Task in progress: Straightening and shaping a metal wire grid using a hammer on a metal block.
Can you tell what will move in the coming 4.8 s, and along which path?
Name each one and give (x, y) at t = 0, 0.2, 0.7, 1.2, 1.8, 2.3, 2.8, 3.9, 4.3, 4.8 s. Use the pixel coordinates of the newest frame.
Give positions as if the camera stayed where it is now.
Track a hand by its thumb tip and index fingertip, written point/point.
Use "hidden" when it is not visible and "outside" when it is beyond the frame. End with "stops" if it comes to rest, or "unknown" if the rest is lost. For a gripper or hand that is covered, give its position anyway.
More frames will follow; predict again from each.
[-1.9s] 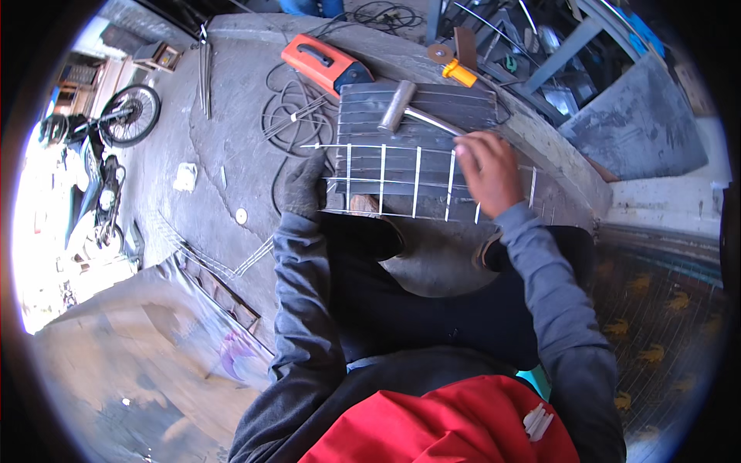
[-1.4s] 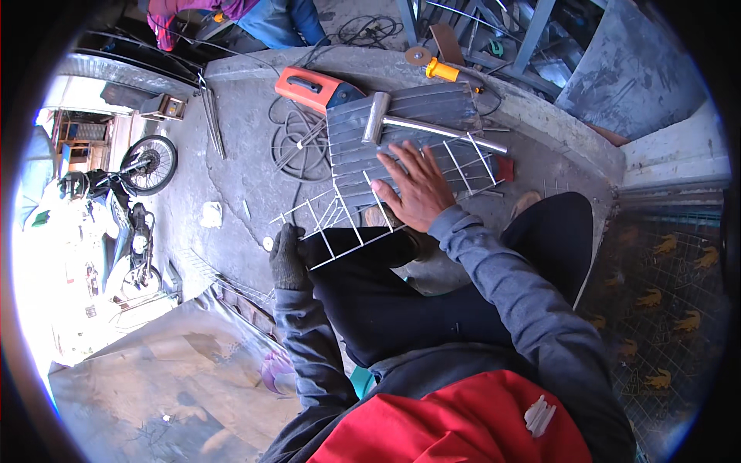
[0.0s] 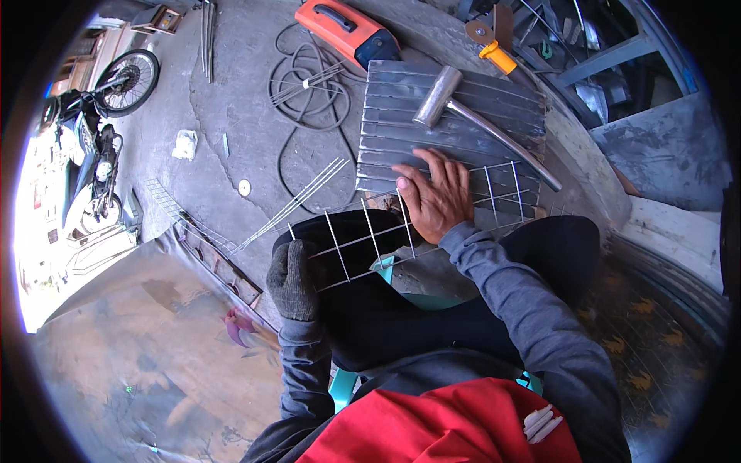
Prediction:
metal wire grid: (411, 220) (409, 220) (407, 229) (415, 233) (413, 225) (392, 251) (427, 228) (442, 173) (442, 169) (448, 183)
left hand: (298, 246)/(306, 246) (300, 249)/(309, 250) (297, 250)/(310, 246) (301, 251)/(314, 250) (300, 255)/(307, 246) (263, 272)/(281, 266) (258, 207)/(271, 200) (298, 159)/(303, 151) (312, 156)/(321, 154) (292, 156)/(302, 159)
right hand: (404, 183)/(404, 170) (403, 184)/(399, 155) (408, 178)/(403, 146) (364, 213)/(366, 179) (364, 212)/(363, 185) (498, 204)/(508, 180) (570, 224)/(543, 208) (553, 216)/(546, 204) (523, 218)/(527, 209) (554, 218)/(546, 212)

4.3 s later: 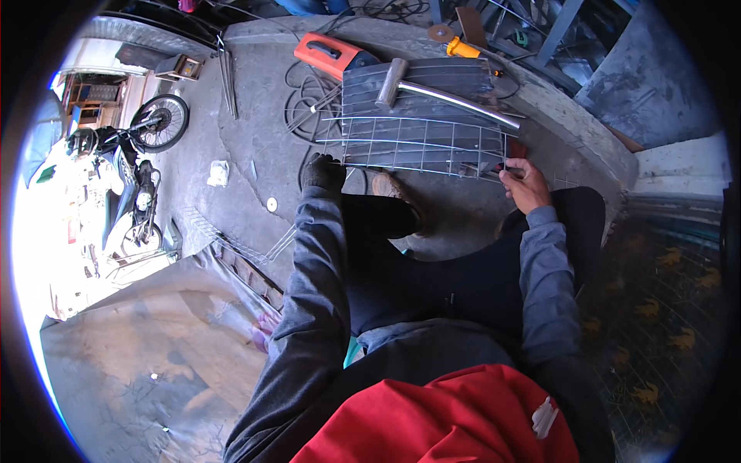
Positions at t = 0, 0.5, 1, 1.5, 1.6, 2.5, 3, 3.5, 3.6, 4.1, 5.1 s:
metal wire grid: (417, 145) (412, 147) (406, 143) (409, 141) (406, 142) (402, 140) (385, 162) (370, 189) (370, 188) (378, 187) (410, 143)
steel hammer: (433, 94) (433, 94) (433, 94) (433, 94) (433, 94) (433, 94) (433, 94) (429, 93) (428, 96) (455, 95) (520, 142)
left hand: (315, 156)/(322, 153) (294, 152)/(303, 154) (281, 149)/(311, 148) (292, 149)/(317, 147) (293, 148)/(317, 146) (291, 162)/(298, 148) (268, 183)/(286, 172) (271, 224)/(284, 213) (271, 223)/(284, 212) (272, 216)/(286, 204) (328, 166)/(330, 167)
right hand: (500, 171)/(506, 165) (515, 153)/(511, 154) (533, 146)/(524, 147) (549, 147)/(541, 148) (545, 148)/(537, 149) (519, 156)/(522, 154) (490, 146)/(497, 137) (474, 115)/(477, 101) (468, 121)/(476, 108) (480, 140)/(491, 146) (517, 161)/(516, 172)

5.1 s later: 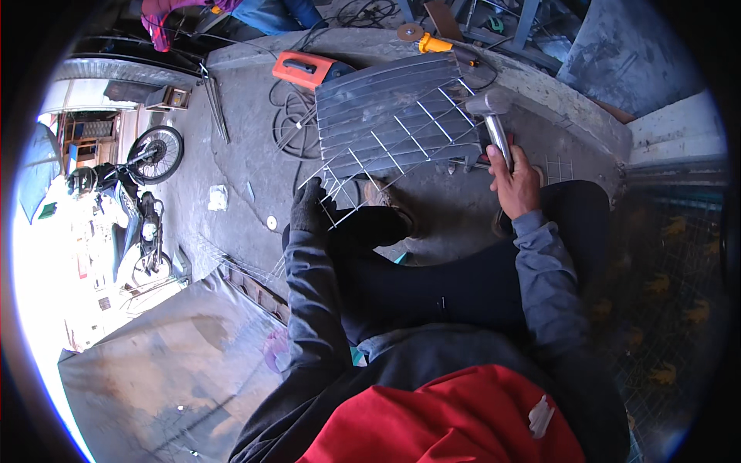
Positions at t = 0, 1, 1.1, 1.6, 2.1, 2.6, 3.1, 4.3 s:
steel hammer: (496, 130) (466, 159) (467, 161) (481, 159) (471, 158) (463, 154) (461, 157) (457, 131)
left hand: (312, 180)/(316, 181) (290, 160)/(297, 172) (292, 158)/(298, 171) (301, 146)/(298, 158) (300, 145)/(298, 160) (298, 147)/(297, 165) (294, 148)/(292, 162) (294, 152)/(294, 172)
right hand: (494, 149)/(497, 160) (466, 177)/(478, 176) (467, 178)/(479, 176) (485, 178)/(496, 181) (471, 175)/(482, 172) (467, 171)/(483, 172) (467, 169)/(480, 167) (459, 143)/(479, 148)

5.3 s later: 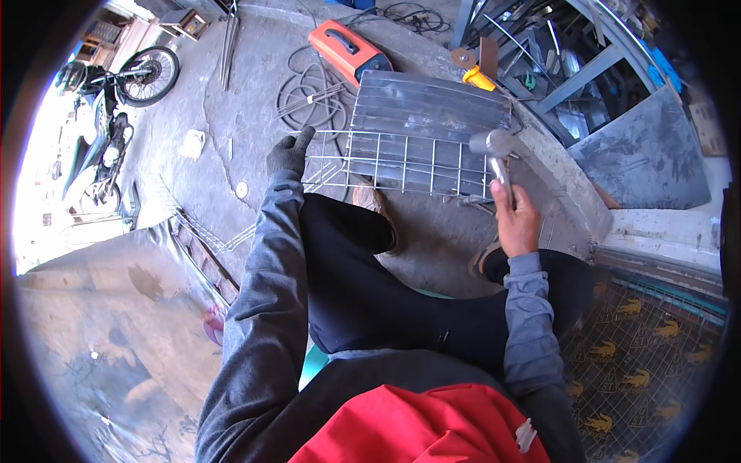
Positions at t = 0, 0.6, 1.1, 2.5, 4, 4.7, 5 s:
metal wire grid: (405, 162) (406, 163) (408, 162) (408, 156) (478, 142) (460, 126) (447, 125)
steel hammer: (499, 167) (513, 115) (514, 137) (500, 194) stops
left hand: (312, 131)/(300, 151) (312, 130)/(302, 152) (312, 131)/(304, 152) (309, 124)/(306, 148) (393, 221)/(439, 204) (367, 228)/(400, 186) (357, 230)/(382, 190)
right hand: (495, 182)/(500, 198) (506, 139)/(507, 157) (510, 159)/(510, 175) (496, 207)/(502, 215) (498, 199)/(494, 209) stops

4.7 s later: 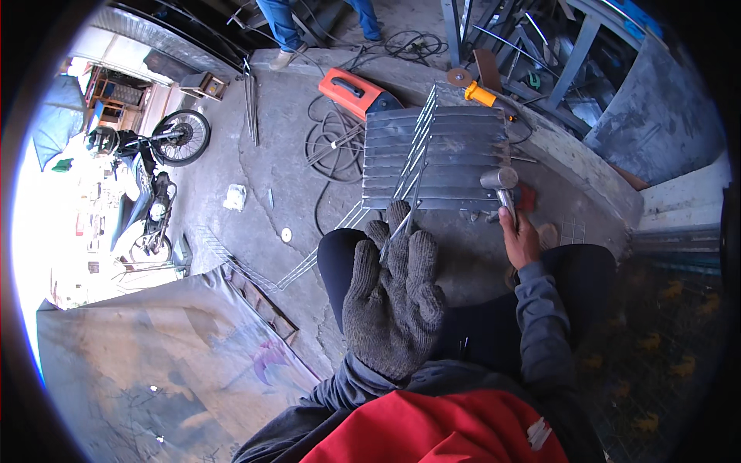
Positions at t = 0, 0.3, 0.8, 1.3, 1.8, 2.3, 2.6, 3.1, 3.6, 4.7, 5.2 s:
metal wire grid: (418, 156) (411, 158) (420, 171) (448, 188) (467, 211) (420, 171) (400, 153) (412, 157) (432, 174) (442, 195) (441, 197)
steel hammer: (506, 199) (505, 199) (507, 200) (507, 199) (509, 201) (524, 208) (513, 208) (512, 207) (499, 169) (457, 189) (454, 201)
left hand: (360, 254)/(373, 217) (355, 257)/(365, 223) (361, 261)/(388, 244) (440, 304)/(433, 303) (452, 327)/(442, 306) (348, 245)/(360, 230) (327, 192)/(303, 172) (326, 180)/(338, 182) (354, 179)/(368, 186) (360, 217)/(375, 220) (363, 221)/(374, 221)
right hand: (503, 211)/(506, 217) (502, 211)/(505, 215) (503, 212)/(506, 212) (504, 211)/(505, 217) (506, 211)/(504, 222) (531, 204)/(515, 228) (518, 206)/(507, 232) (509, 210)/(505, 230) (488, 191)/(493, 198) (470, 216)/(482, 234) (469, 224)/(477, 239)

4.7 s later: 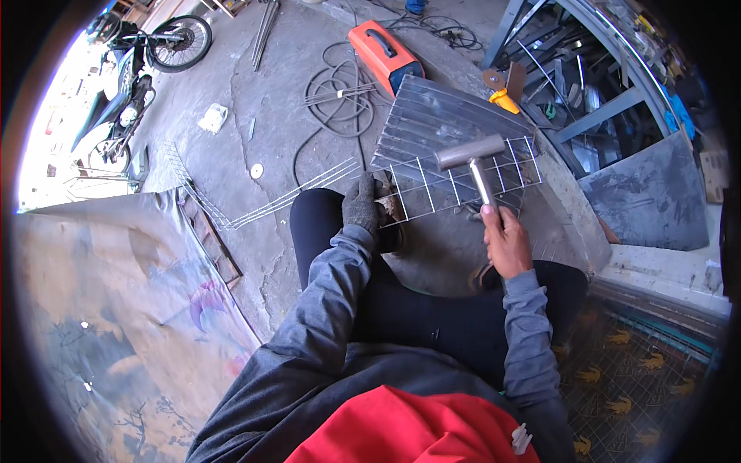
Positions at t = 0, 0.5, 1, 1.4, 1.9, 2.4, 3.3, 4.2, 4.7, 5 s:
metal wire grid: (454, 179) (453, 181) (455, 185) (451, 184) (451, 186) (451, 186) (448, 178) (450, 177) (430, 126) (458, 133)
steel hammer: (480, 181) (476, 191) (474, 200) (485, 170) (475, 172) (492, 186) (505, 192) (489, 173) (507, 197) (505, 200)
left hand: (364, 173)/(375, 182) (366, 178)/(375, 182) (364, 186)/(377, 190) (361, 185)/(374, 193) (361, 185)/(374, 194) (361, 185)/(374, 193) (357, 184)/(369, 194) (358, 185)/(369, 196) (324, 171)/(341, 185) (325, 171)/(353, 194)
right hand: (487, 210)/(487, 230) (486, 217)/(483, 234) (478, 221)/(482, 227) (492, 203)/(489, 220) (482, 194)/(486, 213) (502, 216)/(501, 235) (505, 207)/(508, 222) (488, 189)/(490, 208) (504, 213)/(504, 230) (498, 218)/(499, 229)

